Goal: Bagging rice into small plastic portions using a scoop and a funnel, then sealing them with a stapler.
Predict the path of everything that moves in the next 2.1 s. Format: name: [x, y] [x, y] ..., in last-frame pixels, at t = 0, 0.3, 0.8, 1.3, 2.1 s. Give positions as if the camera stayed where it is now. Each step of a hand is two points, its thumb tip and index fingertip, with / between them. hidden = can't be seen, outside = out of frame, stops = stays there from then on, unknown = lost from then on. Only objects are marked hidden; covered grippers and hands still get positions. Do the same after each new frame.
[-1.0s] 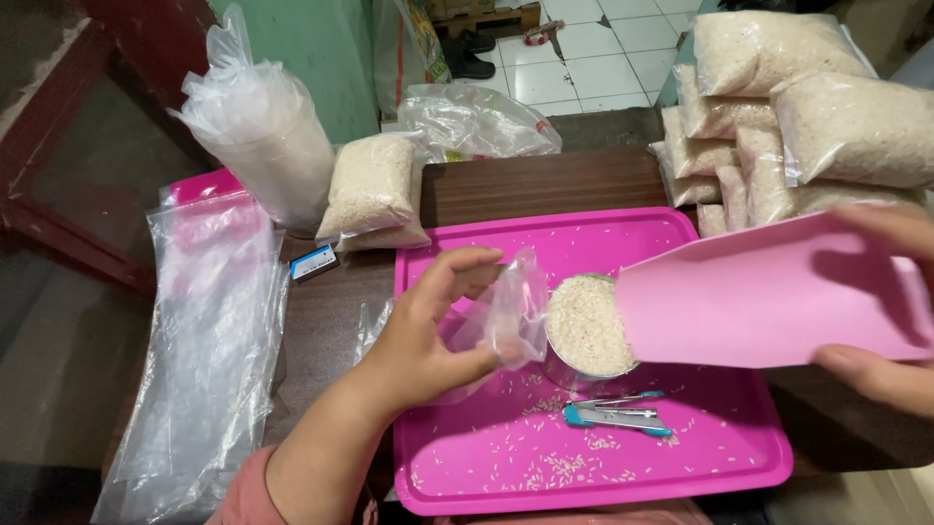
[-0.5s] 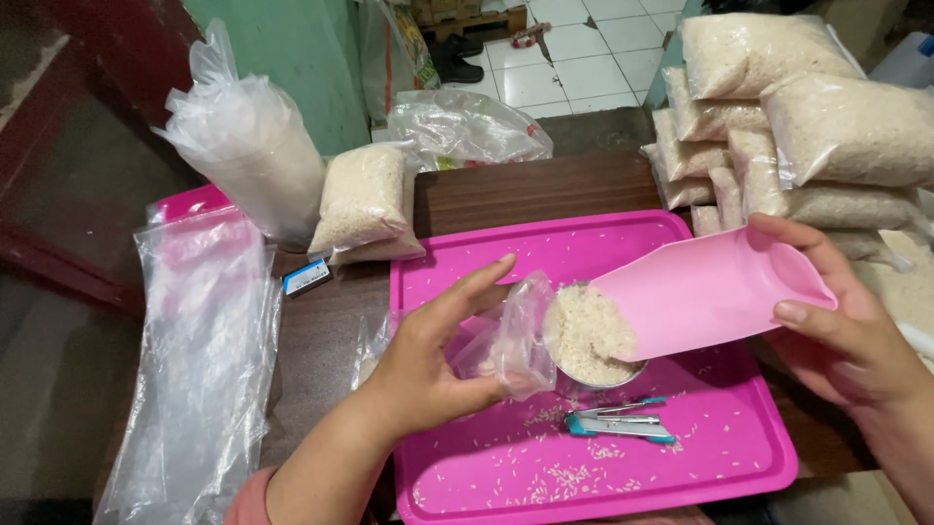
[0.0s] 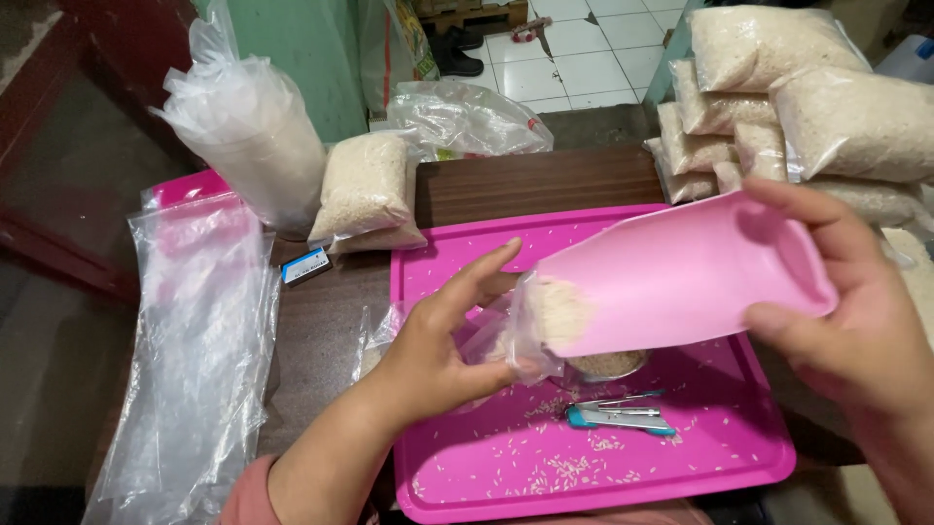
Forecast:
pink plastic scoop: [683, 277] [754, 308] [710, 281] [723, 270] [718, 310]
small clear plastic bag: [511, 338] [503, 315] [513, 324] [519, 332] [509, 325]
left hand: [520, 370]/[516, 243] [518, 358]/[482, 223] [525, 368]/[494, 229] [536, 375]/[515, 237] [523, 368]/[491, 226]
right hand: [757, 322]/[765, 194] [779, 427]/[871, 272] [767, 311]/[774, 206] [816, 295]/[800, 192] [770, 363]/[785, 238]

